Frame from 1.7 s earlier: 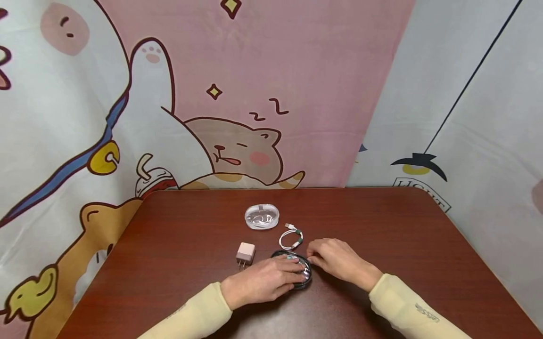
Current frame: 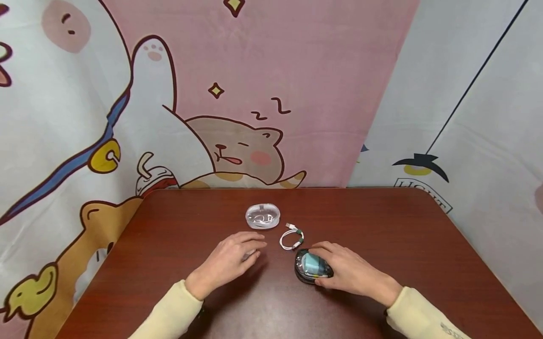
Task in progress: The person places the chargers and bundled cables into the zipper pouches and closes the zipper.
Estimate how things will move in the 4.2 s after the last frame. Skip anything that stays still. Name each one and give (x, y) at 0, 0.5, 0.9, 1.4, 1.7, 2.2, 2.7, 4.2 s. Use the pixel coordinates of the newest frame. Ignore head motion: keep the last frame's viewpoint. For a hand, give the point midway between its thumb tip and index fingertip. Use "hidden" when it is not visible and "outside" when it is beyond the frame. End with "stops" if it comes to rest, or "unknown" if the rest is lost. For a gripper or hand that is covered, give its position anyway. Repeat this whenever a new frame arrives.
black zipper pouch with blue charger: (313, 266) (349, 247) (349, 228) (348, 221) stops
left hand: (269, 250) (263, 245) (261, 247) (260, 247) (258, 243) (262, 237) (269, 221) (275, 213)
right hand: (318, 267) (353, 248) (353, 229) (352, 223) (348, 228) (341, 245) (334, 252) (332, 258)

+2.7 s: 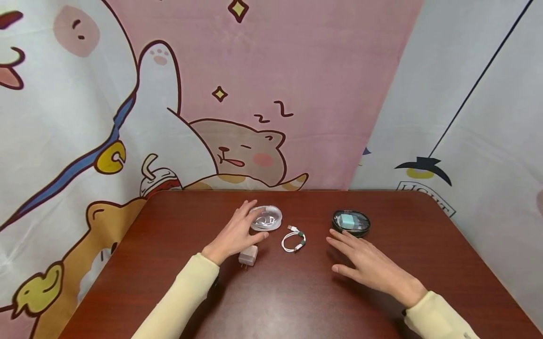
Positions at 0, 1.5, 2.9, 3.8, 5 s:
white and clear zipper pouch: (266, 218) (271, 219) (290, 258) (292, 265) (287, 272)
left hand: (271, 223) (277, 215) (295, 252) (286, 255) (285, 261)
right hand: (335, 254) (334, 260) (309, 251) (310, 256) (309, 246)

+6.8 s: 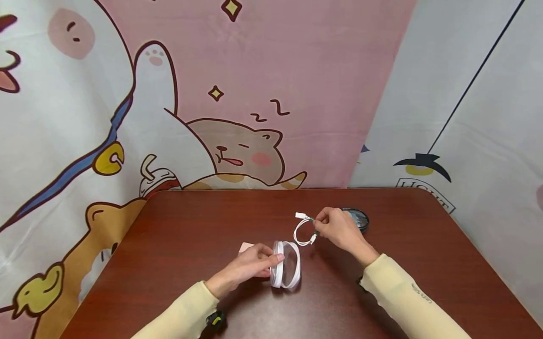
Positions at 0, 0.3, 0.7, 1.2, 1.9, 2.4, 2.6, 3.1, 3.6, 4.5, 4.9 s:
white and clear zipper pouch: (286, 266) (288, 264) (291, 264) (294, 263) (294, 264) (292, 262) (291, 262) (288, 263) (270, 252) (218, 242) (215, 245)
coiled white USB cable: (305, 230) (307, 238) (301, 256) (304, 263) (300, 265) (295, 263) (294, 263) (291, 266) (274, 254) (222, 244) (219, 247)
left hand: (284, 258) (286, 257) (288, 258) (287, 255) (290, 254) (287, 254) (286, 253) (283, 251) (263, 242) (211, 233) (207, 235)
right hand: (322, 224) (324, 232) (317, 246) (318, 252) (312, 252) (305, 253) (306, 256) (305, 259) (297, 241) (264, 249) (253, 253)

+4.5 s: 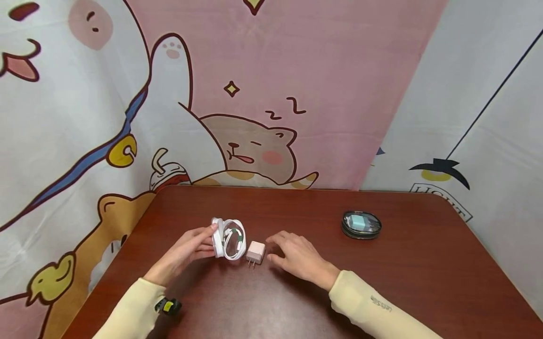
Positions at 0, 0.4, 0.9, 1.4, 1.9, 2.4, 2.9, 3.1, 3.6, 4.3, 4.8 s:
white and clear zipper pouch: (228, 240) (224, 243) (230, 244) (252, 249) (273, 256) (285, 260) (287, 260) stops
coiled white USB cable: (232, 242) (229, 245) (234, 246) (255, 252) (277, 259) (287, 271) (290, 271) (291, 272) (291, 271) (292, 271) hidden
pink wall charger: (255, 251) (254, 251) (264, 252) (288, 256) (296, 254) (291, 257) stops
left hand: (221, 230) (217, 232) (223, 234) (247, 239) (270, 245) (283, 249) stops
right hand: (274, 250) (262, 253) (273, 253) (297, 256) (305, 257) (300, 260) (301, 261) (301, 262) (301, 262) (301, 263) (308, 260)

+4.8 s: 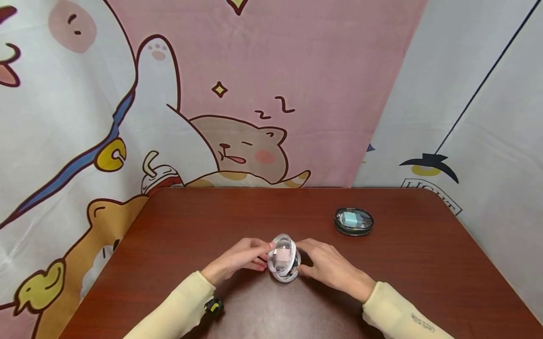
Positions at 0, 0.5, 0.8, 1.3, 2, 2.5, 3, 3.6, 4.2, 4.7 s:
left hand: (278, 250) (281, 246) (283, 249) (294, 266) (297, 271) (294, 272) (288, 269) (286, 276) (292, 271) (292, 269)
right hand: (300, 258) (313, 246) (315, 247) (315, 249) (313, 244) (309, 241) (299, 238) (297, 238) (295, 244) (299, 249)

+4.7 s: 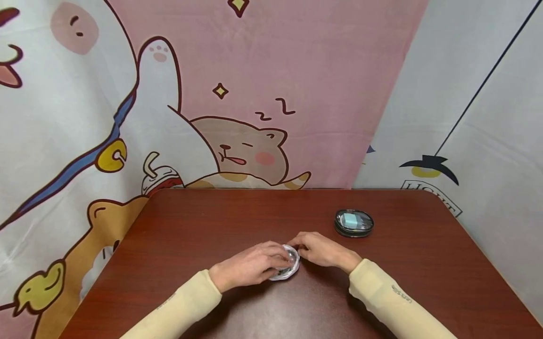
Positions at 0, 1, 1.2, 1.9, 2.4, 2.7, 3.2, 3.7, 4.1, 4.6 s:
right hand: (299, 250) (304, 253) (304, 253) (308, 253) (311, 257) (312, 262) (312, 261) (311, 254) (310, 256) (311, 267)

